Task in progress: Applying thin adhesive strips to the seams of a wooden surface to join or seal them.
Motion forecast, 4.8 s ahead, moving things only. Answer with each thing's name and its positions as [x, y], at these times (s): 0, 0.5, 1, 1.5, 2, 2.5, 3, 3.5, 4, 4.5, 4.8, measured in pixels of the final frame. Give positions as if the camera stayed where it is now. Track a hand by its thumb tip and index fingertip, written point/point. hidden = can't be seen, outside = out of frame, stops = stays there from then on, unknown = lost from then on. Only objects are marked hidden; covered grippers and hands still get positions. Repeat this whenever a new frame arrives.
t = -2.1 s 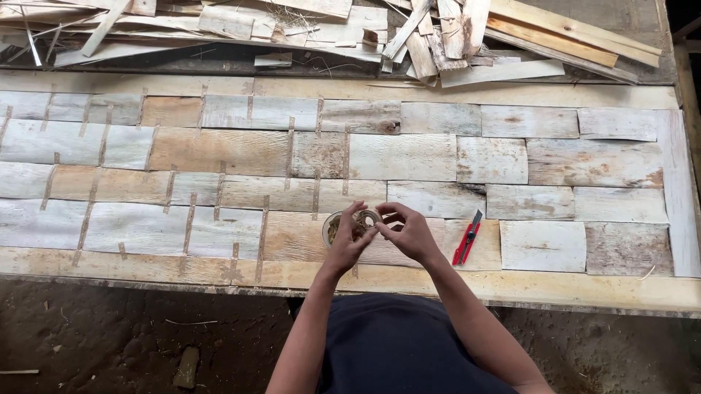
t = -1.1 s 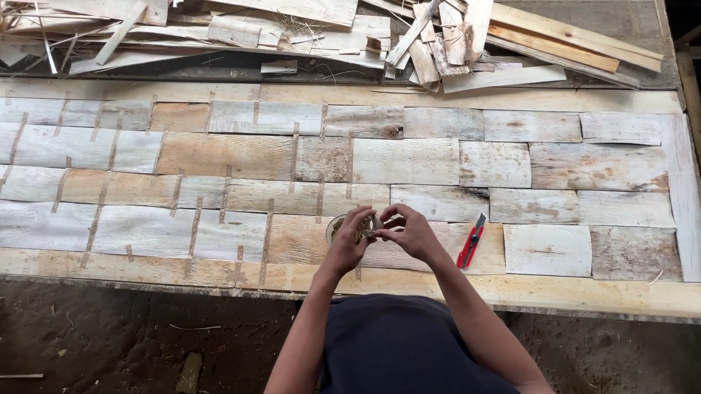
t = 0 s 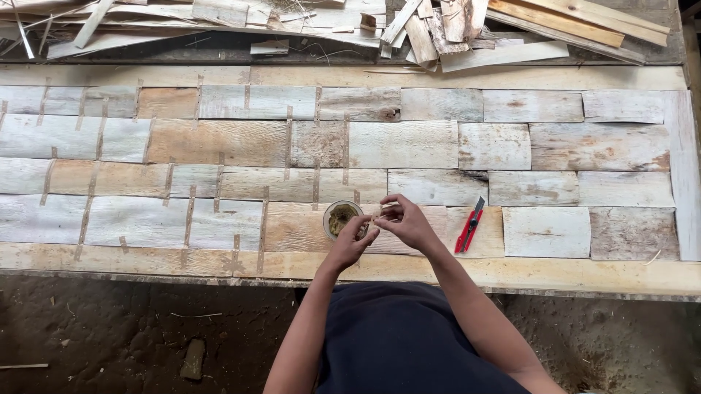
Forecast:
small roll of brown tape: [365, 229] [370, 234] [370, 234] [364, 237] [366, 239] [366, 240] [365, 248] stops
perforated brown tape strip: hidden [382, 213] [384, 212] [380, 216] [383, 215] [381, 228] [387, 220] stops
left hand: [378, 231]/[376, 217] [375, 231]/[381, 231] [381, 229]/[385, 222] [368, 238]/[375, 221] [372, 239]/[376, 222] [377, 242]/[376, 231] [375, 243]/[376, 235] [372, 236]/[379, 233] stops
right hand: [376, 223]/[381, 203] [382, 219]/[387, 205] [378, 224]/[379, 222] [370, 231]/[373, 227] [377, 228]/[376, 221] [382, 211]/[374, 216] [390, 204]/[379, 208] [385, 209]/[382, 205] [376, 227]/[377, 223] [375, 234]/[375, 223] [374, 232]/[375, 222]

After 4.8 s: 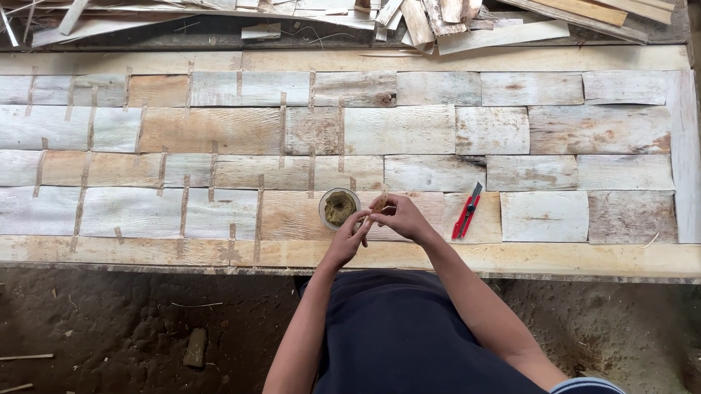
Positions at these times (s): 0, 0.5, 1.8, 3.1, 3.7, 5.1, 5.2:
small roll of brown tape: [360, 232] [360, 229] [359, 225] [358, 224] [353, 234] [291, 218] [292, 216]
perforated brown tape strip: [380, 205] [384, 202] [377, 203] [382, 204] [371, 202] [378, 190] [372, 203]
left hand: [370, 222]/[373, 214] [371, 224]/[371, 212] [360, 219]/[371, 212] [363, 216]/[369, 213] [351, 221]/[365, 218] [309, 220]/[295, 216] [307, 219]/[295, 213]
right hand: [370, 218]/[370, 208] [372, 220]/[370, 209] [363, 220]/[365, 209] [366, 218]/[368, 205] [354, 221]/[356, 210] [367, 206]/[372, 194] [362, 206]/[367, 197]

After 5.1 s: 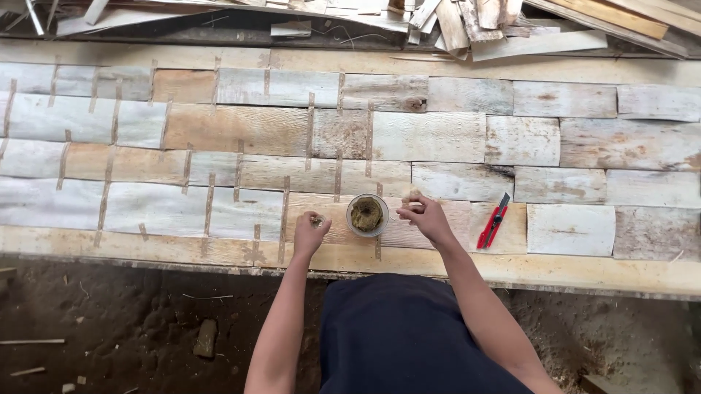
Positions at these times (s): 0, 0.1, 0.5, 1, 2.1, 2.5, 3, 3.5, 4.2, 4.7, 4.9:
small roll of brown tape: [317, 220] [316, 217] hidden hidden hidden [300, 218] stops
perforated brown tape strip: [410, 197] [404, 210] [376, 195] [338, 192] [355, 210] [352, 206] [353, 206] [352, 206] [357, 208] [363, 210] [366, 212]
left hand: [333, 222]/[319, 217] [331, 221]/[319, 214] [333, 198]/[338, 203] [337, 180]/[347, 178] [334, 210]/[338, 202] [360, 238]/[365, 208] stops
right hand: [398, 213]/[403, 201] [393, 213]/[398, 204] [381, 205]/[382, 198] [345, 206]/[348, 201] [368, 215]/[365, 215] [368, 212]/[363, 214] [371, 217]/[366, 222] [366, 216]/[362, 221] [373, 215]/[370, 221] stops

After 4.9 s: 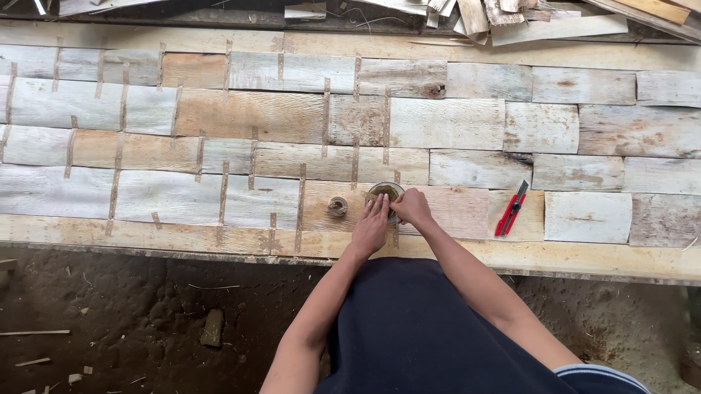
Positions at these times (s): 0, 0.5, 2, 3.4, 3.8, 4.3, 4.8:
perforated brown tape strip: [388, 200] [389, 203] [424, 195] [419, 189] [428, 184] [424, 174] [433, 171]
clear cup with brown sponge: [384, 200] [384, 200] [383, 199] [339, 189] stops
left hand: [379, 231]/[386, 198] [378, 228]/[384, 194] [384, 222]/[387, 215] [415, 194]/[421, 187] [422, 191]/[419, 160] [423, 175]/[407, 150] [432, 176]/[417, 151]
right hand: [394, 206]/[391, 211] [396, 208]/[394, 213] [448, 190]/[447, 191] [424, 184]/[426, 197] [434, 172]/[432, 189] [441, 169]/[440, 166] [438, 173]/[438, 168]

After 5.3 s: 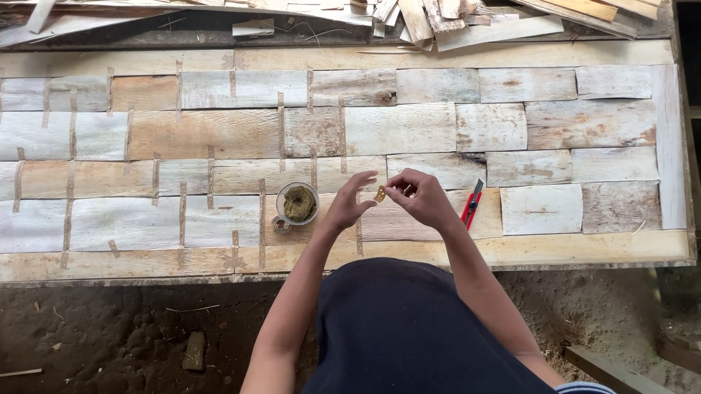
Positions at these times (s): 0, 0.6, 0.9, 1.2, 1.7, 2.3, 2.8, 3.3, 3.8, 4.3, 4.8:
perforated brown tape strip: [380, 195] [387, 197] [394, 191] [395, 189] [393, 188] [389, 182] stops
left hand: [376, 205]/[377, 173] [379, 207]/[383, 180] [382, 216]/[383, 188] [386, 223]/[379, 197] [392, 221]/[382, 208] [390, 213]/[382, 205] [388, 208]/[384, 200] stops
right hand: [387, 191]/[386, 187] [397, 191]/[395, 186] [407, 174]/[407, 171] [406, 161]/[405, 159] [395, 161]/[395, 158] [388, 156]/[387, 153] [387, 154]/[386, 150] stops

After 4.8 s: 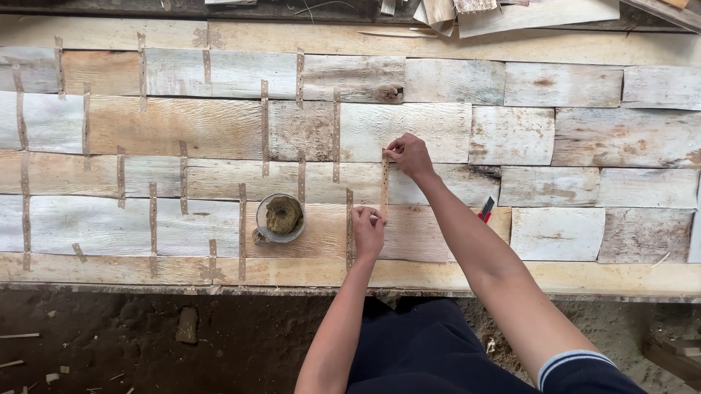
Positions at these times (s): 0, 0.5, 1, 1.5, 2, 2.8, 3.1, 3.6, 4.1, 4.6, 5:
right hand: [385, 153]/[387, 151] [386, 154]/[388, 150] [384, 154]/[388, 150] [384, 154]/[397, 142] [383, 149]/[398, 140] [383, 163]/[397, 146] [381, 170]/[397, 150] [387, 172]/[397, 151] [383, 182]/[398, 160] [381, 191]/[398, 172] [383, 208]/[400, 182]

